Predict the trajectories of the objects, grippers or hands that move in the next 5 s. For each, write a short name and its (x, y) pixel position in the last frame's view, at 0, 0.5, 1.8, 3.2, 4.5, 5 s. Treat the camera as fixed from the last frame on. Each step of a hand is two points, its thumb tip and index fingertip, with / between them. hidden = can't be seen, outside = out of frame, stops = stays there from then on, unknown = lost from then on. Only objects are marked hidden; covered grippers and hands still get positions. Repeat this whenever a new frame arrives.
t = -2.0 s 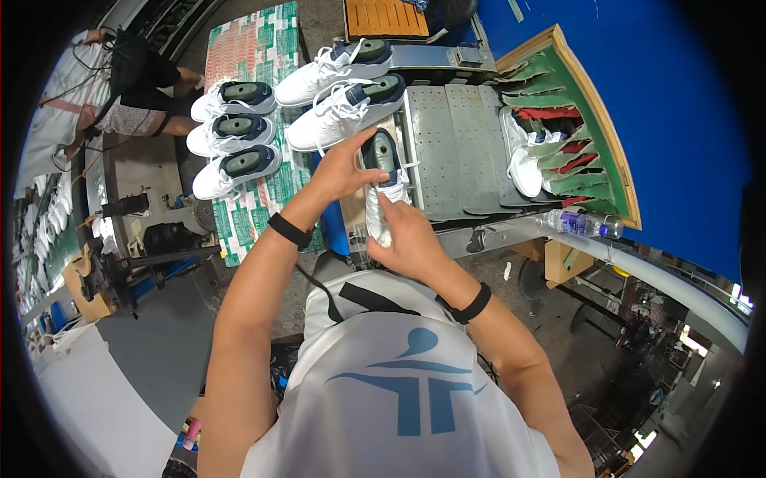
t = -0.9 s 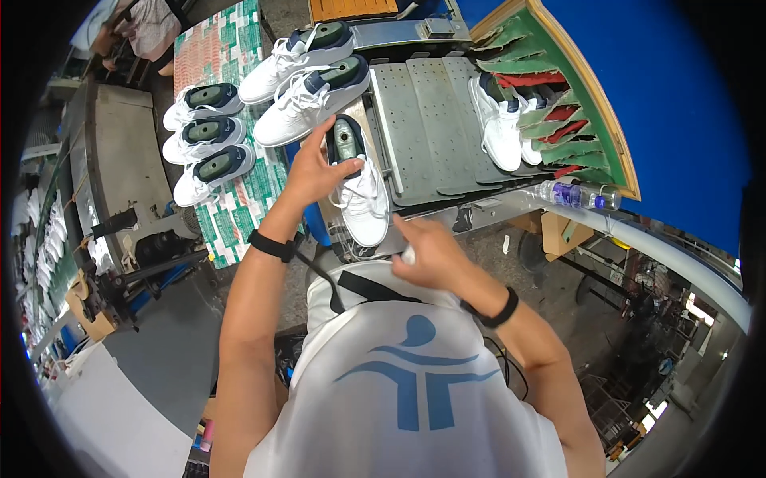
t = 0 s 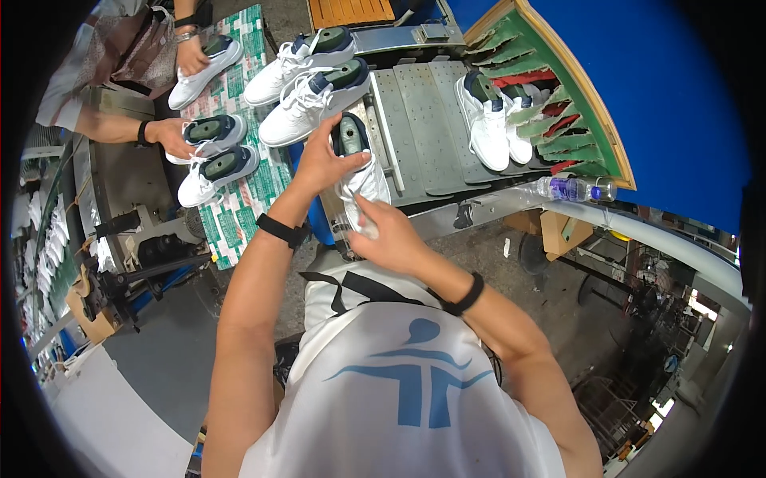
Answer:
white sneaker with green last: (360, 177) (361, 179) (239, 207) stops
white sneaker with green last: (483, 123) (483, 123) (485, 115) (345, 164) (358, 166) (359, 166)
small white-handled hand tool: (366, 225) (393, 239) (467, 244) hidden (393, 215) (381, 226)
left hand: (368, 159)/(340, 117) (367, 161)/(340, 120) (484, 130)/(435, 104) (357, 161)/(336, 117) (364, 153)/(337, 117) (374, 152)/(349, 118)
right hand: (355, 238)/(357, 198) (383, 244)/(386, 199) (454, 248)/(466, 228) (361, 223)/(359, 175) (381, 221)/(383, 176) (372, 227)/(376, 180)

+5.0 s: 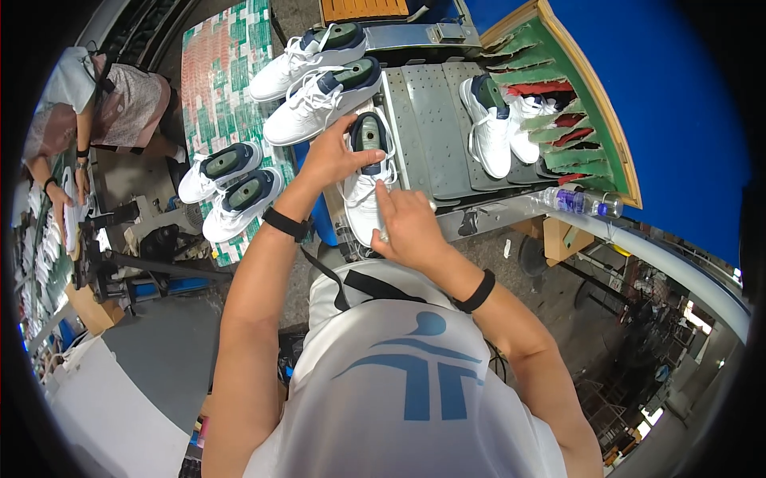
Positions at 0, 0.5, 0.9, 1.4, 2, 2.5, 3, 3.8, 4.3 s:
white sneaker with green last: (367, 177) (371, 183) (373, 182) (375, 178) (376, 185) (377, 182) (376, 181) (194, 125) (212, 104)
small white-handled hand tool: (385, 233) (386, 238) (392, 240) (373, 234) (412, 225) (406, 230) (407, 210) (429, 253) hidden
left hand: (382, 156)/(357, 118) (386, 160)/(363, 125) (387, 159)/(363, 124) (391, 162)/(361, 126) (387, 159)/(363, 126) (388, 158)/(365, 125) (395, 179)/(353, 137) (206, 137)/(190, 106) (344, 149)/(336, 125)
right hand: (376, 233)/(383, 186) (373, 246)/(379, 200) (381, 236)/(391, 188) (366, 236)/(373, 191) (398, 229)/(405, 187) (397, 229)/(404, 182) (404, 179)/(398, 183) (425, 232)/(417, 224) (425, 244)/(419, 233)

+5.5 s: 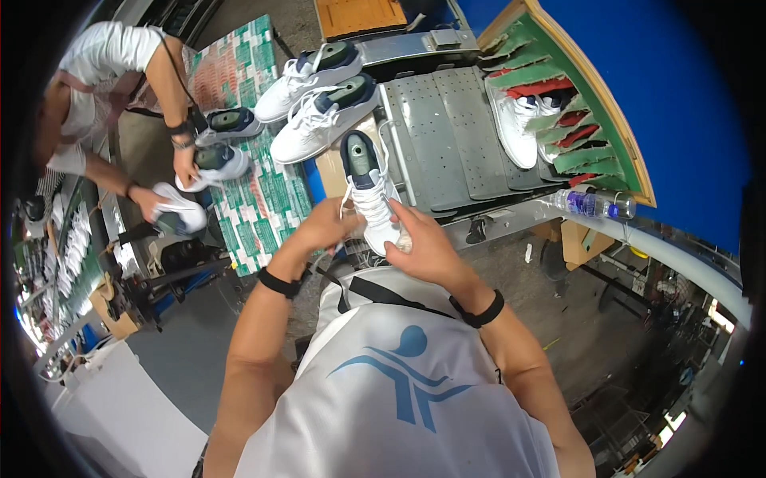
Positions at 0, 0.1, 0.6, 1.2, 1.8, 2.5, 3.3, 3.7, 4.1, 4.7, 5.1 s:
white sneaker with green last: (372, 194) (369, 189) (375, 188) (373, 195) (373, 193) (240, 192) (227, 156) stops
white sneaker with green last: (515, 127) (515, 127) (515, 127) (515, 127) (515, 127) (515, 127) (488, 120) (399, 185) (371, 194) (364, 191) (372, 193)
small white-handled hand tool: (403, 239) (384, 241) (355, 253) (416, 265) (408, 232) (422, 256) (480, 266) (452, 245) (408, 240) (382, 239) (387, 215)
left hand: (360, 219)/(346, 207) (333, 191)/(326, 183) (369, 174)/(350, 132) (377, 181)/(348, 134) (386, 182)/(343, 141) (240, 197)/(235, 172) (487, 122)/(456, 102) (402, 191)/(373, 166) (358, 173)/(355, 172) (381, 183)/(369, 136) (378, 176)/(374, 133)
right hand: (390, 245)/(396, 201) (376, 241)/(376, 194) (347, 270)/(343, 235) (405, 269)/(407, 223) (394, 240)/(399, 199) (410, 263)/(423, 231) (467, 268)/(484, 244) (442, 252)/(454, 225) (391, 246)/(403, 207) (374, 240)/(376, 195) (370, 230)/(372, 201)

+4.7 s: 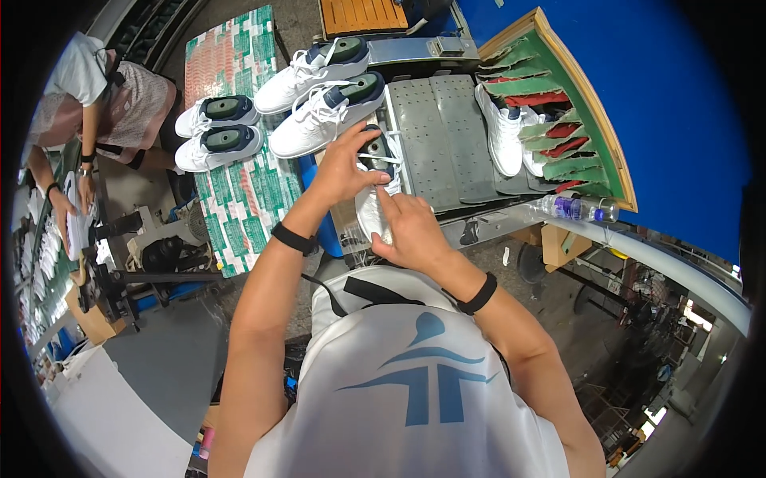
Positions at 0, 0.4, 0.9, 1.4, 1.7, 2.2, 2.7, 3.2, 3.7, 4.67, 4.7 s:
white sneaker with green last: (377, 185) (381, 189) (382, 191) (384, 189) (380, 188) (292, 207) (219, 186) stops
white sneaker with green last: (502, 131) (502, 131) (502, 131) (502, 131) (502, 131) (502, 131) (502, 131) (486, 130) (389, 184) (378, 197) (375, 199)
small white-handled hand tool: (387, 235) (394, 211) (411, 221) (421, 247) (416, 214) (399, 243) (403, 243) (407, 243) (411, 243) (403, 228) (397, 230)
left hand: (385, 180)/(376, 132) (382, 173)/(380, 130) (385, 175)/(378, 132) (384, 176)/(378, 135) (388, 174)/(352, 136) (289, 213)/(273, 201) (375, 188)/(372, 158) (473, 130)/(464, 120) (377, 199)/(353, 173) (333, 153)/(335, 153) (315, 147)/(320, 144)
right hand: (378, 237)/(382, 191) (378, 226)/(378, 197) (405, 223)/(408, 182) (412, 246)/(416, 204) (410, 191)/(406, 185) (387, 217)/(376, 221) (424, 246)/(413, 236) (462, 260)/(456, 250) (413, 249)/(406, 234) (390, 235)/(399, 203) (384, 236)/(394, 199)

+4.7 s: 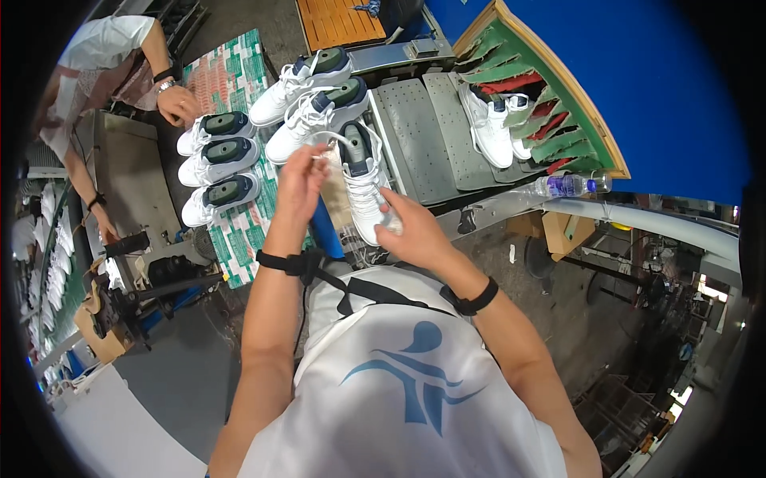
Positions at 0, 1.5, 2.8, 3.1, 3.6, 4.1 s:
white sneaker with green last: (364, 185) (367, 186) (362, 187) (259, 241) (232, 226) (232, 226)
white sneaker with green last: (488, 127) (488, 127) (488, 127) (488, 127) (488, 127) (444, 157)
small white-handled hand tool: (391, 220) (411, 252) (427, 225) (419, 228) (443, 246) (476, 229)
left hand: (308, 151)/(312, 149) (370, 173)/(358, 133) (377, 182)/(335, 153) (267, 248)/(255, 205) (458, 155)/(420, 126) (433, 157)/(424, 151)
right hand: (378, 226)/(385, 192) (400, 253)/(401, 209) (422, 206)/(423, 189) (408, 226)/(411, 212) (433, 249)/(442, 224) (467, 228)/(471, 211)

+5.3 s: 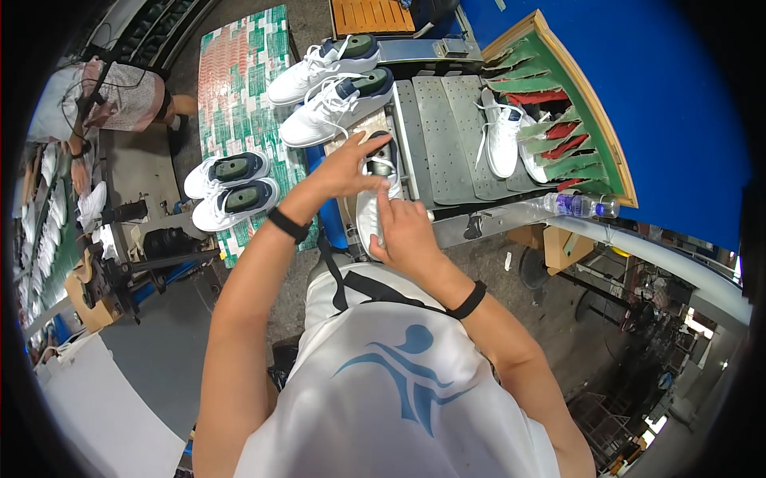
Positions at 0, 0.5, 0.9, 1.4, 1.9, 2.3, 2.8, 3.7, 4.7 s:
white sneaker with green last: (378, 194) (380, 198) (391, 196) (395, 193) (396, 195) (393, 197) (388, 192) (229, 116) (280, 72)
small white-handled hand tool: hidden (418, 246) (418, 231) (409, 229) (411, 237) (419, 234) (426, 232) (435, 251) (478, 254)
left hand: (387, 180)/(388, 139) (378, 183)/(389, 135) (387, 181)/(392, 135) (388, 182)/(397, 136) (391, 181)/(398, 135) (391, 181)/(399, 136) (409, 201)/(369, 149) (228, 115)/(215, 95) (480, 133)/(463, 95)
right hand: (375, 240)/(384, 193) (408, 259)/(398, 226) (406, 237)/(415, 194) (397, 229)/(410, 188) (402, 238)/(414, 198) (377, 241)/(386, 202) (426, 213)/(427, 199) (426, 249)/(434, 232) (469, 252)/(477, 236)

